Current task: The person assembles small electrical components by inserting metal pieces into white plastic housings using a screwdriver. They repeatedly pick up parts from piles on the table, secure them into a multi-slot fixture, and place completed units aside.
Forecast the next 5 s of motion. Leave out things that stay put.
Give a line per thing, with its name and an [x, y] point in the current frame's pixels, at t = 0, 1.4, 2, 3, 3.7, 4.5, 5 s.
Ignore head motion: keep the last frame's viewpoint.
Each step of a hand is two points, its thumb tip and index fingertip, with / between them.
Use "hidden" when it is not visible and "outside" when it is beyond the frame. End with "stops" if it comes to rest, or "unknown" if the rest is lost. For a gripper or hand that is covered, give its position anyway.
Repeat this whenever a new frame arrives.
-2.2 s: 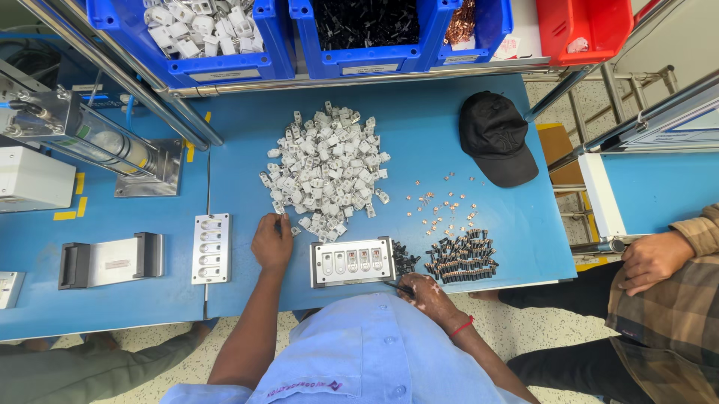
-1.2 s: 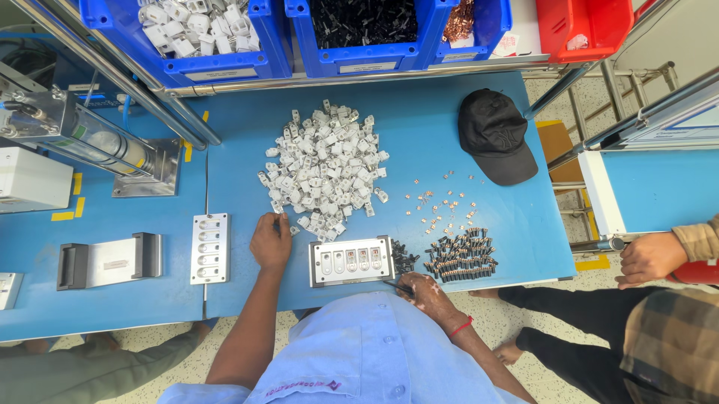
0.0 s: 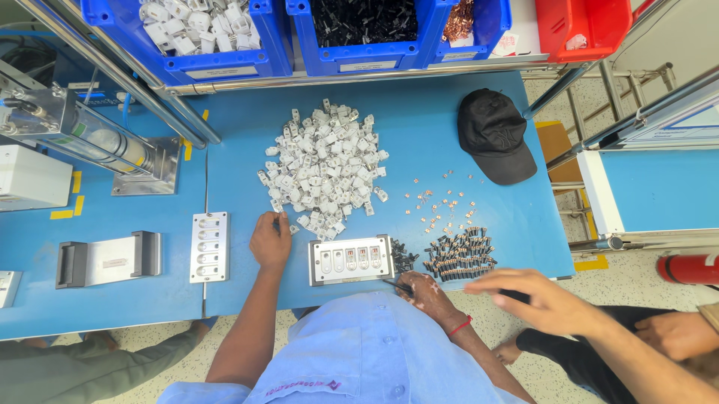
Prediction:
black tweezers: [397, 285] [399, 286] [398, 286] [397, 288] [399, 289] [404, 290] [405, 253]
white plastic housing: hidden hidden hidden [292, 232] [292, 231] [289, 229] [369, 255]
left hand: [283, 214]/[280, 221] [285, 214]/[282, 221] [285, 214]/[281, 222] [305, 233]/[296, 223] [302, 233]/[295, 224] [297, 226]/[290, 222] [377, 261]/[377, 247]
right hand: [408, 287]/[404, 276] [395, 293]/[396, 286] [399, 294]/[399, 292] [395, 294]/[399, 291] [398, 295]/[400, 290] [399, 293]/[400, 288] [393, 252]/[393, 245]

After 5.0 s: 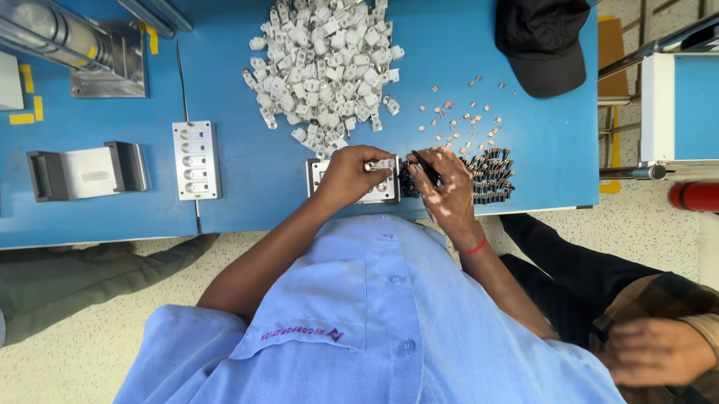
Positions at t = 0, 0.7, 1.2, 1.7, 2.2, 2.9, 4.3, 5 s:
black tweezers: [426, 167] [448, 147] [424, 155] [472, 163] [447, 166] [437, 161] [419, 151] [400, 168]
white plastic housing: [380, 165] [386, 164] [379, 170] [320, 162] [337, 174] stops
left hand: [390, 173]/[391, 157] [397, 174]/[403, 159] [394, 178]/[398, 163] [326, 167]/[331, 152] [340, 182]/[335, 163] [341, 138]/[345, 140] [395, 173]/[399, 158] [394, 179]/[400, 164]
right hand: [411, 166]/[411, 157] [450, 148]/[449, 143] [428, 164]/[420, 161] [463, 162]/[461, 164] [445, 170]/[446, 161] [430, 166]/[431, 164] [410, 155]/[407, 150] [407, 176]/[402, 176]

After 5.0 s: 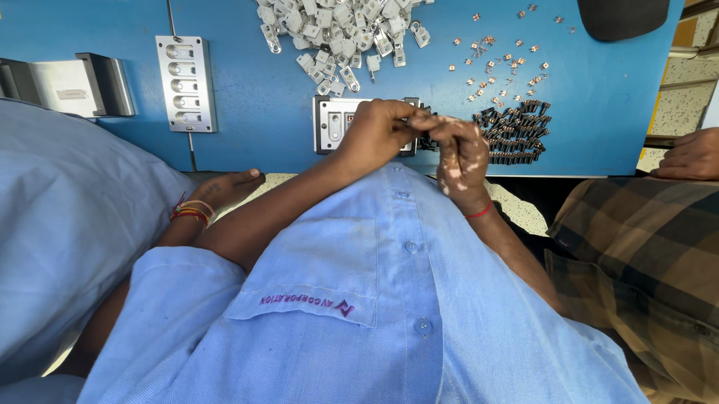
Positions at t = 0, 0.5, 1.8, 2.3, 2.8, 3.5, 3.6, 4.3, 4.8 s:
black tweezers: [433, 121] [543, 115] [446, 142] [443, 157] [446, 152] [477, 140] [480, 135] [471, 111] hidden
five-slot metal fixture plate: [365, 126] [365, 126] [304, 98] [1, 70] [11, 74] [30, 80] stops
five-slot metal fixture plate: [185, 84] [185, 84] [185, 84] [185, 84] [185, 84] [234, 72] [299, 87] [360, 120] [357, 122]
white plastic housing: [407, 121] [329, 121] hidden hidden hidden outside stops
left hand: [420, 133]/[430, 116] [335, 128]/[333, 105] [308, 128]/[320, 68] [31, 100]/[26, 58] unknown
right hand: [439, 131]/[433, 131] [539, 109]/[535, 108] [438, 145]/[434, 148] [436, 156]/[431, 156] [435, 155]/[431, 157] [465, 143]/[462, 146] [471, 133]/[469, 138] [468, 116]/[479, 112] [472, 112]/[473, 117]

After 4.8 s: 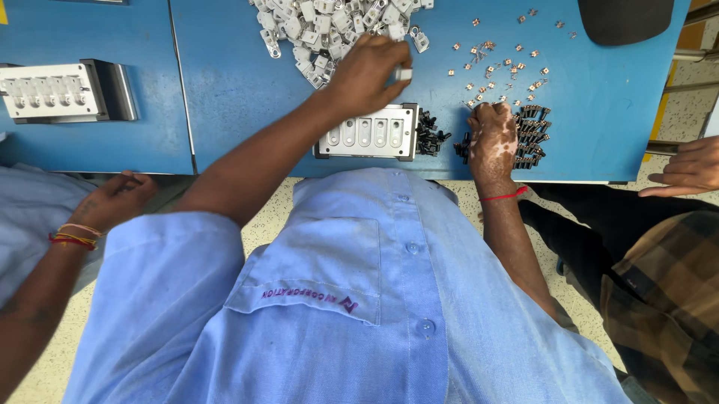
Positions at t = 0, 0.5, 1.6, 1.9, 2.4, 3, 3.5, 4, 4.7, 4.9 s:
black tweezers: hidden hidden [481, 124] [523, 117] [490, 101] [475, 120] [465, 128] [451, 127] [476, 118] [462, 125]
white plastic housing: [403, 74] [420, 123] [387, 126] [375, 122] [395, 129] stops
white plastic housing: hidden hidden hidden hidden hidden hidden hidden [402, 123] [419, 125] [417, 126]
left hand: [404, 85]/[403, 71] [424, 138]/[424, 123] [400, 138]/[410, 123] [383, 128]/[393, 112] [402, 146]/[399, 123] [400, 139]/[393, 112] [374, 75]/[375, 67] [410, 129]/[410, 113] [421, 135]/[422, 120] [422, 136]/[423, 121]
right hand: [474, 118]/[476, 123] [439, 124]/[446, 123] [484, 128]/[483, 120] [512, 110]/[510, 113] [484, 111]/[496, 111] [465, 120]/[469, 125] [450, 129]/[452, 132] [436, 125]/[437, 118] [475, 122]/[476, 114] [458, 129]/[457, 123]

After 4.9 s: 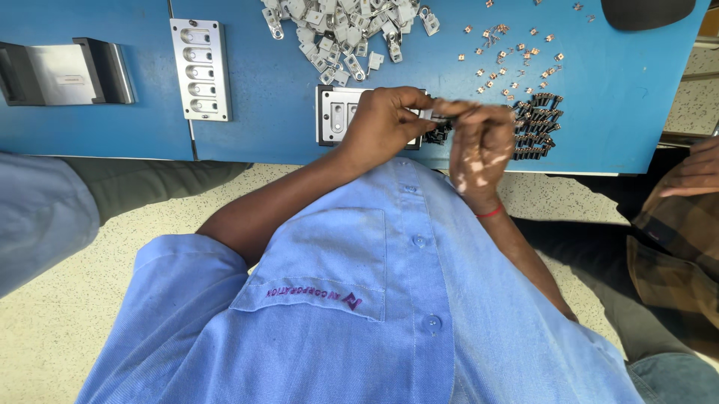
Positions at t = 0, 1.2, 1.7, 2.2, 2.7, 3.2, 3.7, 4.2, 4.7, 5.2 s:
black tweezers: [472, 113] hidden [471, 106] [477, 100] [478, 97] [445, 101] [495, 102] [498, 104] [484, 124] [483, 119]
white plastic housing: [424, 114] [384, 115] stops
white plastic housing: hidden hidden hidden [432, 70] [412, 68] [414, 106] [417, 106] [384, 91] [366, 109] [371, 114]
left hand: [429, 125]/[431, 110] [389, 126]/[389, 103] [382, 75]/[380, 63] [428, 79]/[428, 57] [428, 82]/[420, 55] [419, 117]/[427, 98] [425, 118]/[433, 101] [392, 107]/[395, 86] [368, 119]/[369, 96] [396, 57]/[401, 48]
right hand: [467, 118]/[467, 112] [470, 124]/[473, 118] [453, 116]/[457, 113] [460, 108]/[462, 108] [460, 107]/[461, 106] [426, 111]/[431, 110] [493, 105]/[494, 97] [502, 108]/[502, 101] [477, 124]/[481, 123] [471, 121]/[479, 122]

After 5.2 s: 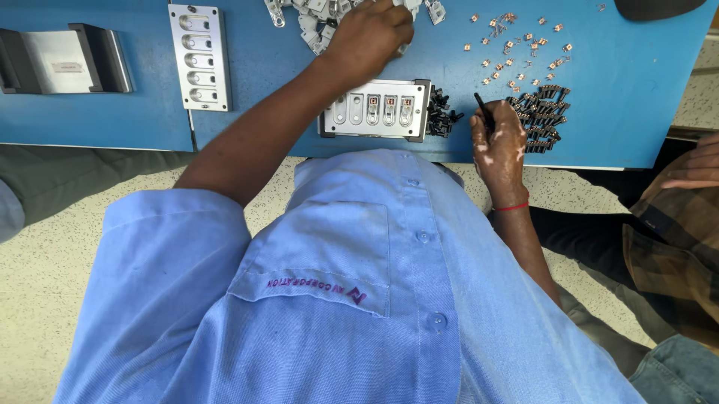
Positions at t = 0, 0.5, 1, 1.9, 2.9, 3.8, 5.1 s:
black tweezers: [485, 113] [459, 111] [499, 95] [544, 97] [488, 114] [456, 98] [495, 116]
white plastic housing: hidden [418, 105] [417, 102] [347, 93] [354, 107] stops
white plastic housing: hidden hidden hidden hidden hidden [426, 99] [337, 104]
left hand: [398, 49]/[402, 40] [425, 119]/[430, 99] [425, 115]/[432, 94] [350, 105]/[341, 82] [350, 51]/[360, 44] [428, 112]/[433, 92] [339, 114]/[337, 90]
right hand: [473, 115]/[481, 116] [439, 109]/[444, 103] [497, 98]/[502, 92] [529, 99]/[526, 99] [470, 116]/[475, 111] [437, 103]/[440, 90] [492, 111]/[489, 111]

